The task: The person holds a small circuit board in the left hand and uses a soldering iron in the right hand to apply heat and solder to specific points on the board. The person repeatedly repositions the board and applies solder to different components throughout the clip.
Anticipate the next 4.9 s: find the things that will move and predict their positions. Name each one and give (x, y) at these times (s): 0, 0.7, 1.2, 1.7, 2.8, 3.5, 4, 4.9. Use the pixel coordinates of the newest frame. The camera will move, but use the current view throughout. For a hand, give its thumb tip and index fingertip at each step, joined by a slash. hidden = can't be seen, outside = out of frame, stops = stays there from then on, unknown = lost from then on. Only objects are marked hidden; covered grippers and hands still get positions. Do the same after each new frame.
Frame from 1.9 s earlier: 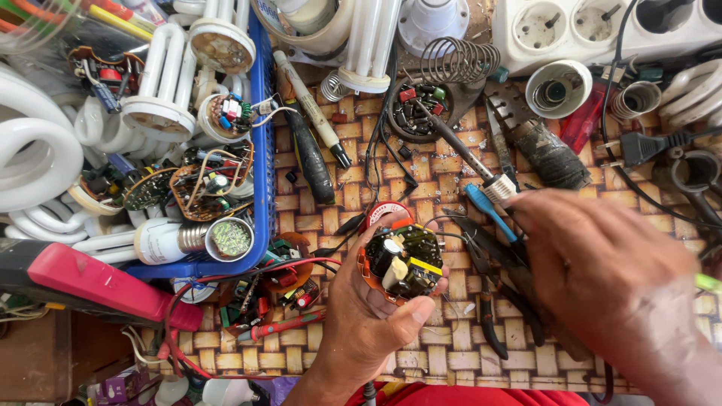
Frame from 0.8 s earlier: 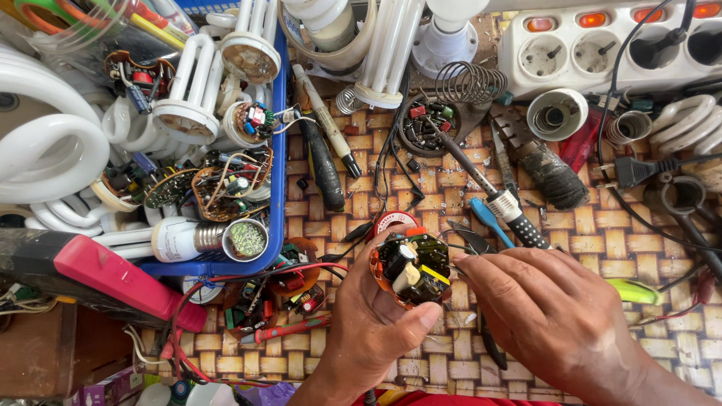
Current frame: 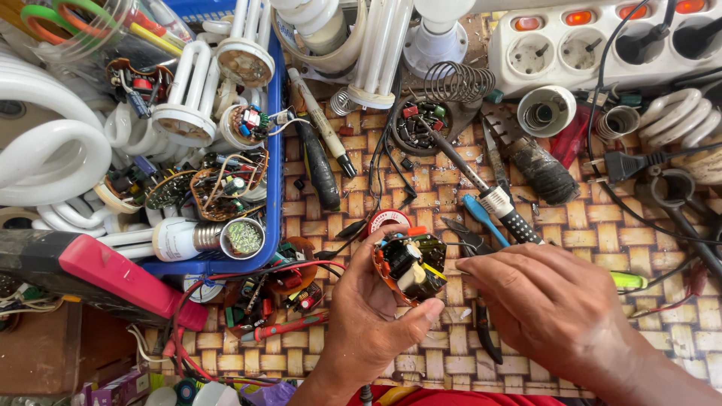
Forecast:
small round circuit board: (411, 266) (415, 267) (416, 268) (398, 255) (382, 249) (363, 242) stops
soldering iron: (496, 202) (496, 202) (496, 202) (496, 202) (518, 209) (533, 279) (545, 281) (533, 280)
left hand: (439, 306)/(406, 233) (444, 305)/(412, 232) (446, 307)/(415, 233) (425, 292)/(393, 218) (399, 285)/(373, 219) (380, 273)/(364, 223) (383, 276)/(352, 212) (381, 273)/(353, 213)
right hand: (474, 282)/(468, 269) (481, 276)/(459, 269) (479, 276)/(459, 265) (566, 207)/(546, 202) (510, 240)/(525, 207) (529, 292)/(534, 246) (535, 294)/(546, 264) (521, 290)/(538, 267)

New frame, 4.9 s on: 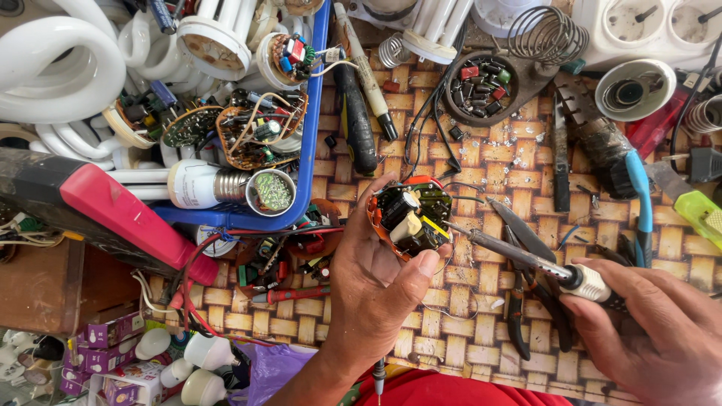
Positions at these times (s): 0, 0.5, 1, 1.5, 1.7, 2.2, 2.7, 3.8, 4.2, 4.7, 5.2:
small round circuit board: (412, 219) (413, 219) (416, 221) (423, 224) (425, 224) (426, 225) (432, 220) (430, 221) (427, 221) (436, 222) (448, 222)
soldering iron: (587, 282) (590, 281) (592, 280) (600, 280) (603, 280) (606, 279) (620, 289) (618, 303) (611, 306) (612, 305) (619, 304)
left hand: (429, 255)/(399, 183) (432, 258)/(399, 185) (433, 261)/(401, 184) (442, 266)/(414, 186) (444, 266)/(419, 187) (445, 267)/(415, 183) (446, 268)/(421, 181) (443, 270)/(414, 183) (441, 263)/(424, 211) (457, 271)/(417, 183) (466, 272)/(432, 176)
right hand: (570, 290)/(593, 268) (573, 287)/(595, 265) (579, 296)/(596, 267) (587, 302)/(603, 261) (588, 303)/(608, 262) (594, 301)/(614, 261) (602, 304)/(632, 273) (599, 324)/(622, 283) (590, 323)/(626, 294) (597, 327)/(622, 287) (599, 322)/(625, 281)

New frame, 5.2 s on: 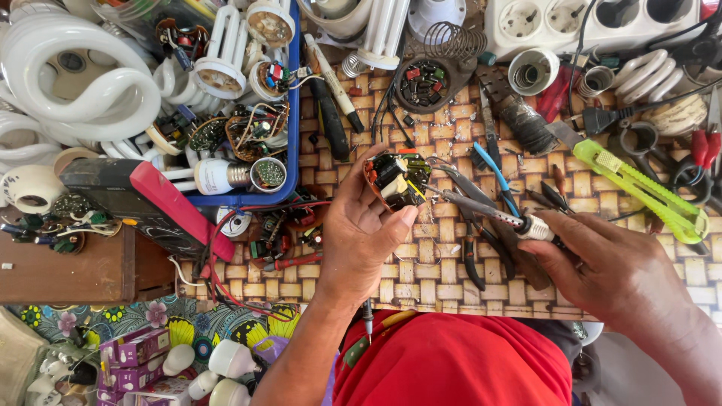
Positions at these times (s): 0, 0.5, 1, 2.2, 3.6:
left hand: (412, 213)/(384, 150) (413, 211)/(386, 152) (413, 209)/(392, 153) (409, 208)/(387, 154) (404, 214)/(392, 170)

